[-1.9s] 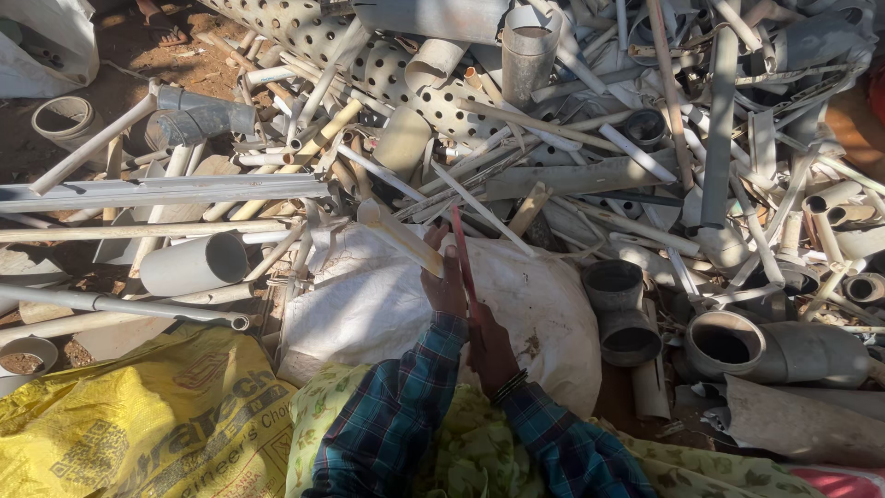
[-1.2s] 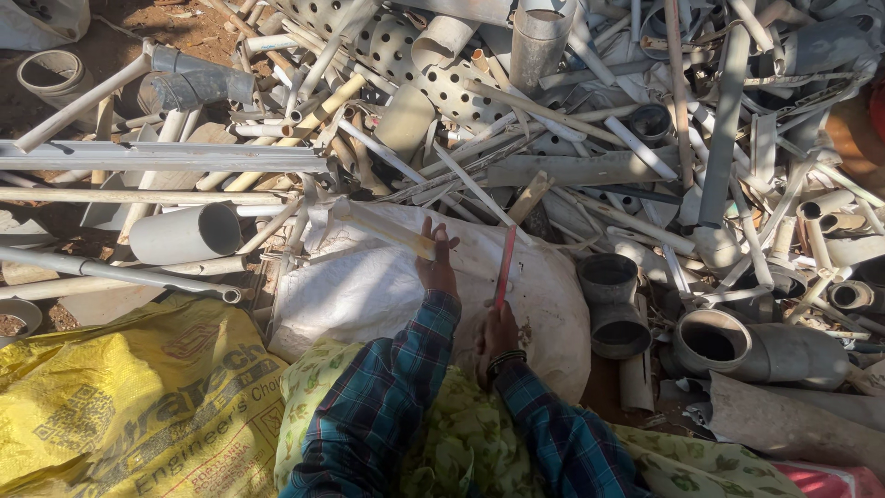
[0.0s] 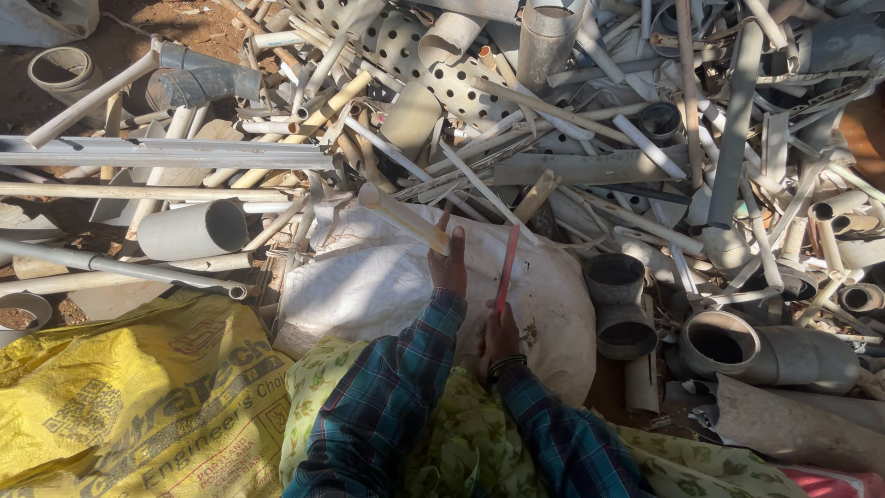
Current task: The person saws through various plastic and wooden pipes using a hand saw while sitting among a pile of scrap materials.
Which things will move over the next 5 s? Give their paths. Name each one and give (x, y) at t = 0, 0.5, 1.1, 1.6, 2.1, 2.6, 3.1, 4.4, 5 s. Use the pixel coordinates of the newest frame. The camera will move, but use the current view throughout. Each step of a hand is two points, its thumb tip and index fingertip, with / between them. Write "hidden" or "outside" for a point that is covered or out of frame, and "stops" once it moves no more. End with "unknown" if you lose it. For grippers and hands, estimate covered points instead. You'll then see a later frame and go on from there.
red-bladed hand saw: (506, 274) (512, 282) (468, 251) (503, 270) (511, 280) (498, 266) (463, 261) (496, 269) (492, 265)
white pipe with a yellow stain: (437, 241) (435, 238) (441, 240) (432, 236) (434, 241) (437, 243) (417, 240) (431, 238) (439, 241)
left hand: (459, 228)/(446, 213) (458, 227)/(446, 212) (463, 229)/(453, 214) (456, 226)/(447, 213) (459, 231)/(450, 217) (457, 233)/(450, 219) (431, 235)/(420, 217) (448, 232)/(443, 227) (454, 234)/(449, 228)
right hand: (494, 310)/(487, 304) (488, 308)/(486, 313) (474, 306)/(472, 296) (488, 307)/(485, 301) (487, 309)/(486, 313) (479, 306)/(478, 299) (472, 314)/(471, 299) (484, 311)/(481, 306) (479, 308)/(478, 304)

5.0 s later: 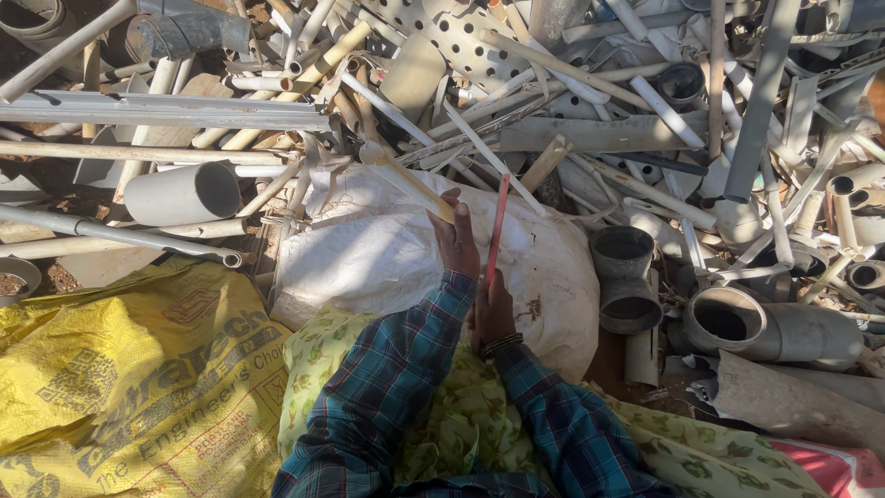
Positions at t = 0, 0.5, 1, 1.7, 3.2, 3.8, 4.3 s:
red-bladed hand saw: (495, 235) (474, 225) (476, 227) (511, 242) (508, 243) (518, 252) (524, 240)
white pipe with a yellow stain: (441, 209) (441, 204) (436, 201) (463, 206) (443, 200) (451, 201) (458, 197)
left hand: (458, 202)/(452, 195) (459, 200)/(448, 192) (451, 199)/(447, 192) (480, 208)/(471, 194) (465, 205)/(457, 197) (480, 204)/(459, 200) (488, 199)/(463, 202)
right hand: (479, 278)/(478, 274) (476, 280)/(475, 270) (478, 281)/(475, 274) (489, 276)/(486, 267) (490, 282)/(488, 279) (503, 281)/(496, 279) (519, 271)/(516, 272)

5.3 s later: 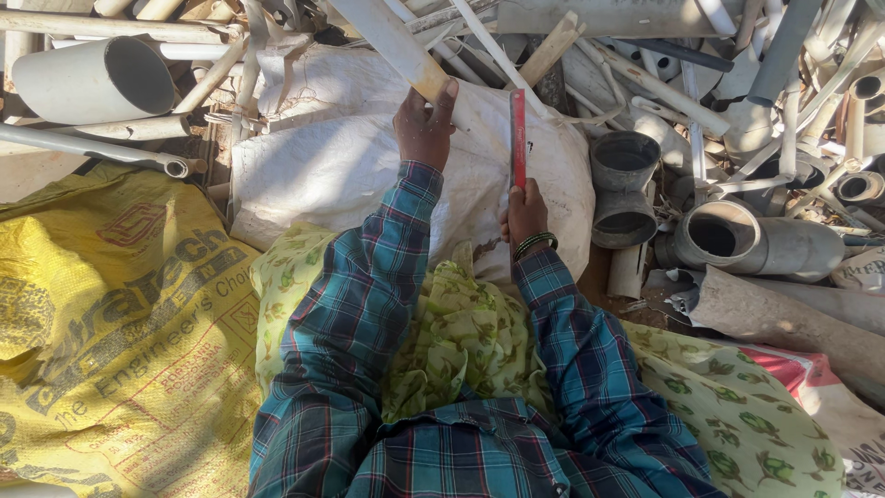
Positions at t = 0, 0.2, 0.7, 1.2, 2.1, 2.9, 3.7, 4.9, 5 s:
red-bladed hand saw: (519, 148) (491, 125) (492, 140) (501, 153) (514, 163) (499, 161) (476, 138) (496, 166) (479, 152)
white pipe with a yellow stain: (429, 80) (430, 78) (438, 86) (426, 93) (396, 94) (428, 113) (439, 137) (419, 160) (426, 164)
left hand: (456, 84)/(446, 88) (457, 84)/(449, 88) (463, 88)/(456, 88) (454, 92)/(453, 85) (423, 90)/(423, 78) (456, 105)/(453, 106) (475, 140)/(468, 139) (448, 159)/(441, 155) (456, 163)/(446, 154)
right hand: (514, 185)/(509, 194) (500, 186)/(495, 191) (500, 184)/(483, 188) (518, 207)/(497, 182) (509, 227)/(522, 200) (496, 223)/(510, 188) (487, 219)/(505, 181) (474, 215)/(480, 205) (470, 214)/(475, 206)

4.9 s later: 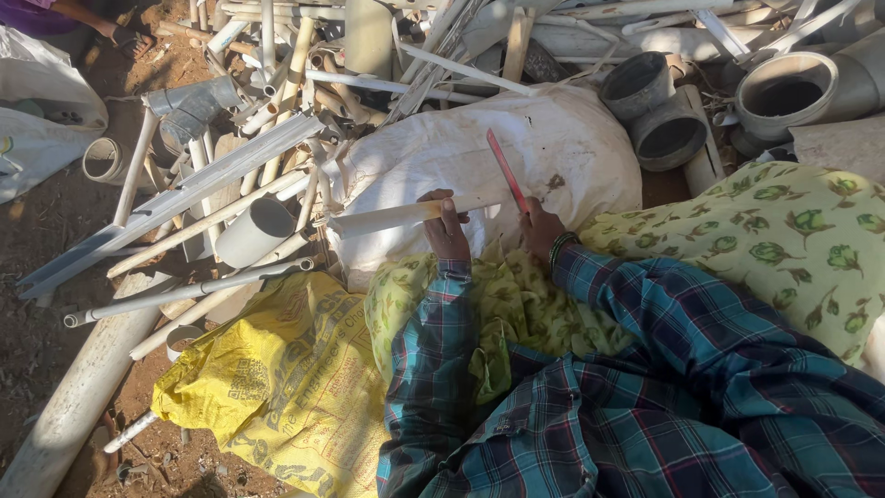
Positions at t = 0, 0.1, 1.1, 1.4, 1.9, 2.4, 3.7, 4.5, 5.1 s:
red-bladed hand saw: (509, 177) (487, 175) (507, 179) (519, 180) (450, 198) (520, 183) (470, 188) (499, 171) (462, 167)
white pipe with a yellow stain: (429, 210) (435, 211) (449, 212) (444, 212) (425, 217) (429, 220) (423, 218) (429, 220) (70, 226)
left hand: (445, 199)/(448, 197) (451, 199)/(450, 195) (460, 208)/(456, 198) (457, 207)/(450, 199) (443, 200)/(447, 204) (456, 202)/(450, 196) (455, 203)/(442, 200) (458, 204)/(459, 207) (133, 187)/(113, 180)
right hand: (509, 225)/(515, 214) (505, 226)/(509, 217) (512, 211)/(505, 224) (511, 218)/(505, 231) (489, 235)/(491, 244) (512, 227)/(519, 231) (503, 235)/(509, 226) (516, 228)/(520, 224) (500, 229)/(496, 207)

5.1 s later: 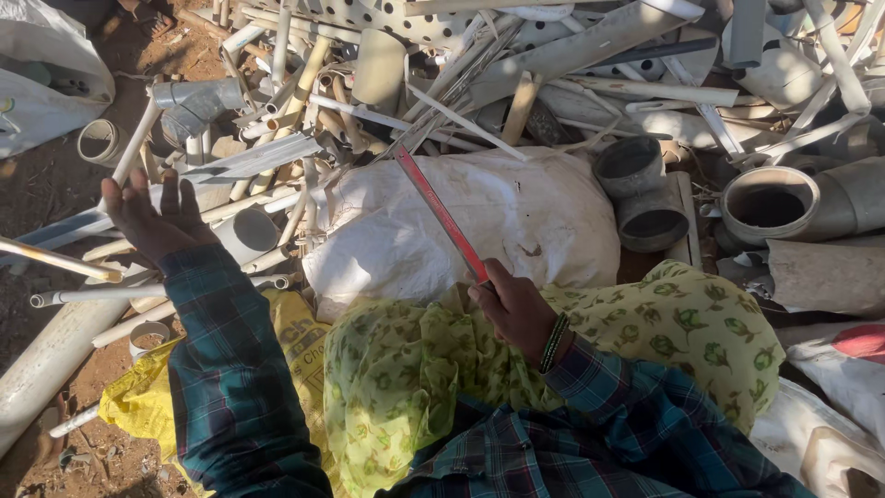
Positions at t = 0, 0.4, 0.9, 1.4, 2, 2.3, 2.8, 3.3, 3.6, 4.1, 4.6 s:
red-bladed hand saw: (445, 221) (460, 169) (496, 162) (495, 163) (485, 164) (489, 182) (437, 205) (444, 211) (416, 226) (451, 204) (491, 204)
white pipe with a yellow stain: (42, 255) (78, 273) stops
long thin beige pipe: (491, 3) (491, 3) (491, 3) outside (315, 159) (295, 231) (277, 247) (303, 276) (301, 278) (296, 272) (292, 279)
left hand: (124, 196)/(107, 184) (408, 114)/(419, 112) (420, 38)/(409, 41) outside (95, 189)/(111, 178) outside (393, 213)/(401, 207) (355, 225)/(368, 222) (359, 227)/(376, 224) (356, 225)/(374, 223) (359, 226)/(369, 220)
right hand: (473, 288)/(474, 263) (476, 246)/(473, 234) (505, 225)/(487, 225) (498, 228)/(483, 220) (477, 240)/(467, 226) (479, 250)/(475, 239) (463, 263)/(470, 250) (463, 264)/(470, 254) (465, 262)/(469, 249) (471, 258)/(478, 248) (486, 254)/(495, 248)

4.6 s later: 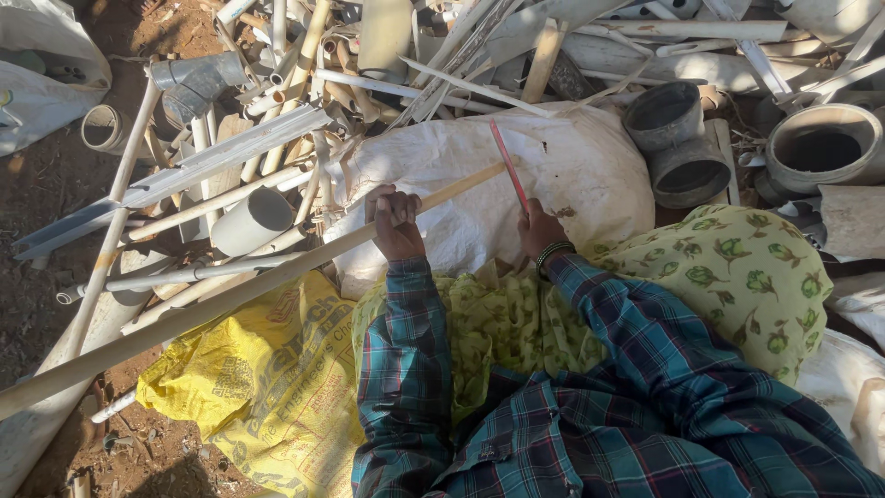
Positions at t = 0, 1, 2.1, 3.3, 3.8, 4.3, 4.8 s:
red-bladed hand saw: (512, 172) (458, 199) (502, 182) (512, 178) (479, 196) (453, 211) (491, 185)
long thin beige pipe: (315, 257) (332, 286) (323, 254) (312, 245) (324, 244) (327, 236) (321, 225)
left hand: (381, 200)/(391, 193) (421, 199)/(428, 187) (407, 200)/(385, 182) (397, 194)/(392, 177) (407, 194)/(402, 174) (405, 194)/(401, 175) (391, 194)/(393, 188)
right hand: (508, 224)/(516, 217) (496, 238)/(499, 227) (499, 237)/(505, 229) (509, 236)/(516, 230) (499, 243)/(502, 232) (495, 248)/(501, 238) (502, 242)/(510, 231)

